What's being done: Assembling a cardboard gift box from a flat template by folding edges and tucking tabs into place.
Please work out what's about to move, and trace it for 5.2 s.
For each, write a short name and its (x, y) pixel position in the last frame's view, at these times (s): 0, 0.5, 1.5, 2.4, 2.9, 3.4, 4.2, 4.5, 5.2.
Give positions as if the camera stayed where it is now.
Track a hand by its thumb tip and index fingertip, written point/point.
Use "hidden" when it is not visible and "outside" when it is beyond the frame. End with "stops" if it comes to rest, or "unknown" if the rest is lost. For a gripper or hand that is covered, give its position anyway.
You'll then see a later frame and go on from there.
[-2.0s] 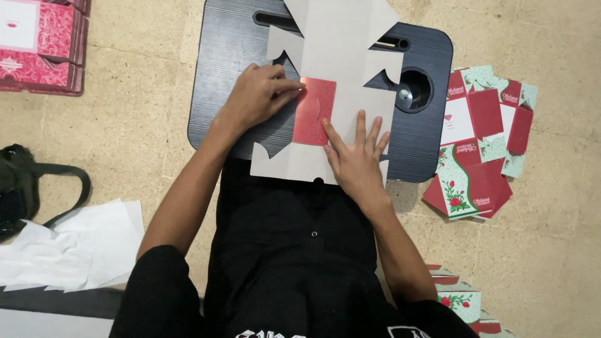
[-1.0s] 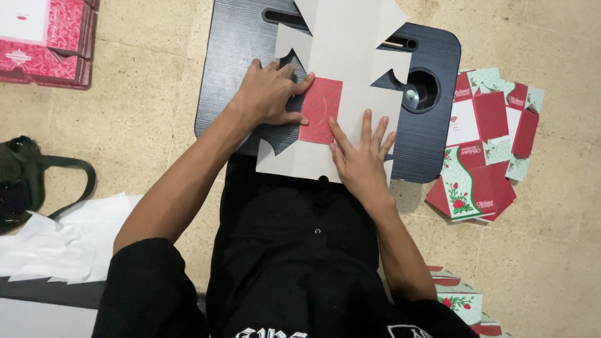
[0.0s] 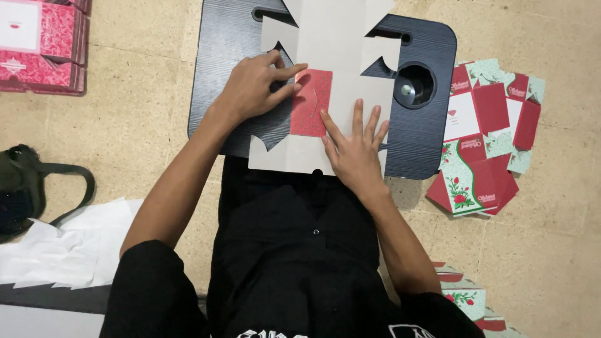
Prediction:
left hand: (300, 89)/(303, 72) (302, 79)/(298, 69) (300, 134)/(304, 66) (301, 133)/(304, 72) (301, 98)/(302, 83) (305, 138)/(304, 78) (315, 125)/(309, 82) (314, 154)/(316, 140) (281, 140)/(280, 119)
right hand: (324, 141)/(323, 112) (324, 140)/(324, 112) (326, 140)/(326, 111) (324, 138)/(323, 112) (325, 139)/(323, 112) (325, 137)/(324, 111) (337, 138)/(343, 107) (330, 191)/(336, 120) (345, 144)/(346, 127)

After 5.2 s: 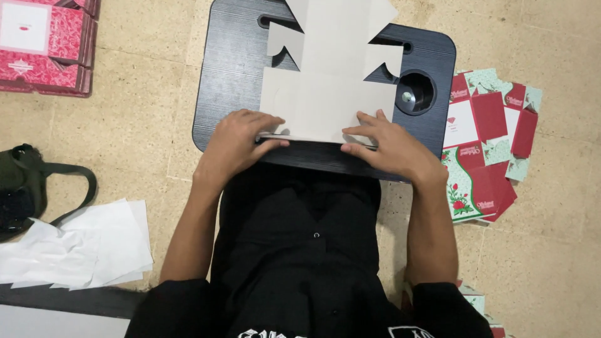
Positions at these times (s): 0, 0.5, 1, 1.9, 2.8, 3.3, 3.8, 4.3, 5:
left hand: (282, 144)/(281, 124) (291, 107)/(283, 88) (297, 127)/(301, 125) (303, 125)/(305, 116) (309, 139)/(306, 116) (306, 137)/(305, 115) (310, 130)/(301, 116) (330, 138)/(309, 109) (302, 134)/(296, 111)
right hand: (346, 148)/(346, 132) (346, 124)/(347, 113) (332, 134)/(341, 125) (296, 134)/(333, 83) (345, 140)/(383, 96) (329, 136)/(379, 89) (347, 136)/(397, 99) stops

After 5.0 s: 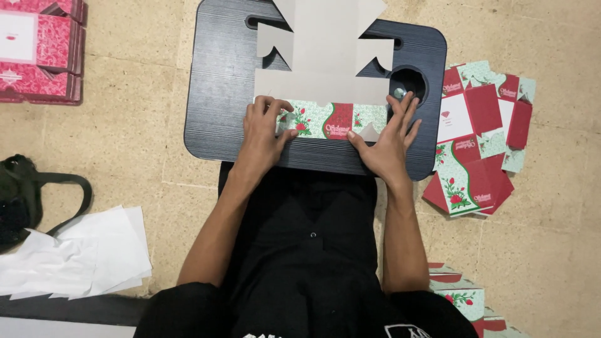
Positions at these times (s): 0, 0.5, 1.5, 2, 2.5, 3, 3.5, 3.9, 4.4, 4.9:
die-cut cardboard gift box template: (325, 70) (326, 70) (354, 72) (346, 88) (357, 89) (356, 89) (356, 91) (357, 91) (356, 87) (353, 87)
left hand: (296, 134)/(290, 111) (300, 130)/(310, 94) (267, 80)/(280, 79) (237, 90)/(265, 72) (249, 131)/(268, 109) (267, 101)/(255, 69) (262, 95)/(268, 88) (262, 99)/(266, 91) (260, 100)/(263, 93) (261, 107)/(261, 90)
right hand: (346, 133)/(388, 97) (368, 119)/(385, 104) (346, 151)/(349, 124) (330, 167)/(332, 142) (321, 133)/(326, 116) (332, 137)/(327, 119) (321, 119)/(332, 118) (260, 114)/(281, 54) (255, 116)/(280, 52) (265, 116)/(276, 52)

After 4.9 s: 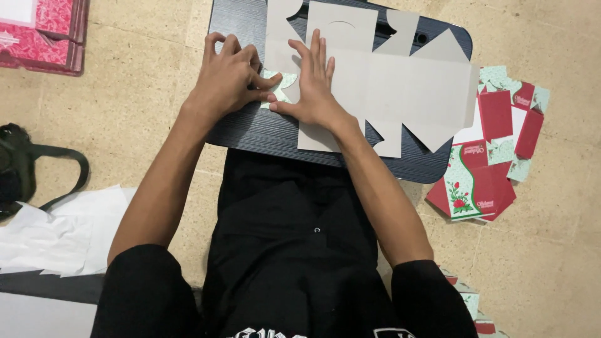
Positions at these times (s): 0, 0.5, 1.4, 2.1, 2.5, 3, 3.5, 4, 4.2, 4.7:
die-cut cardboard gift box template: (368, 85) (370, 82) (370, 77) (371, 78) (375, 82) (370, 87) (369, 90) (367, 92) (368, 91) (380, 89)
left hand: (272, 99)/(273, 81) (270, 98)/(275, 80) (272, 109)/(272, 80) (270, 111)/(272, 80) (268, 109)/(285, 67) (286, 145)/(282, 133) (283, 20)/outside (282, 38)/(284, 33) (276, 72)/(274, 66) (273, 73)/(275, 65)
right hand: (273, 108)/(291, 43) (284, 109)/(304, 43) (306, 112)/(303, 48) (306, 111)/(309, 35) (318, 105)/(313, 82) (351, 129)/(357, 99) (357, 133)/(362, 101) (355, 135)/(361, 103) (354, 123)/(362, 102) (290, 33)/outside

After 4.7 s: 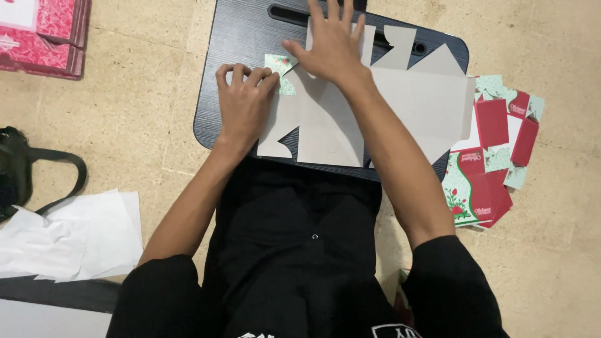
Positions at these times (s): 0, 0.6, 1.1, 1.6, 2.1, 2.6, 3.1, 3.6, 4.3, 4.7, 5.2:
die-cut cardboard gift box template: (377, 96) (374, 98) (380, 95) (385, 93) (377, 94) (387, 98) (394, 97) (369, 99) stops
left hand: (274, 80)/(276, 73) (276, 84)/(273, 82) (275, 82)/(272, 79) (277, 80)/(274, 77) (280, 80)/(276, 75) (279, 79)/(275, 75) (283, 84)/(274, 76) (297, 84)/(279, 65) (292, 42)/(280, 1) (327, 180)/(344, 139) (334, 143)/(341, 114)
right hand: (290, 43)/outside (270, 56)/outside (287, 59)/outside (304, 57)/outside (276, 56)/outside (295, 59)/outside (311, 43)/outside (353, 211)/(352, 206) (364, 201)/(381, 191) (401, 173)/(410, 163) (404, 159)/(405, 151)

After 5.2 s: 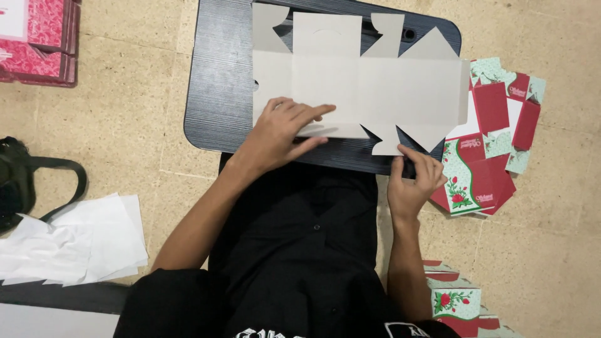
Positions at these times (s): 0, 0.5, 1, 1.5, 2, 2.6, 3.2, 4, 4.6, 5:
die-cut cardboard gift box template: (361, 90) (363, 79) (362, 78) (362, 74) (370, 75) (375, 67) (377, 65) (378, 67) (384, 66) (372, 54)
left hand: (324, 141)/(331, 111) (325, 94)/(325, 63) (329, 81)/(323, 41) (327, 78)/(319, 42) (332, 73)/(313, 34) (337, 74)/(318, 31) (342, 76)/(321, 31) (343, 102)/(339, 102) (256, 129)/(284, 116) (278, 112)/(276, 108)
right hand: (398, 155)/(400, 147) (397, 129)/(418, 119) (395, 106)/(419, 98) (370, 116)/(401, 88) (388, 106)/(412, 79) (384, 106)/(396, 76) (375, 104)/(385, 76) (359, 117)/(356, 99) (369, 106)/(356, 91) (375, 91)/(356, 78)

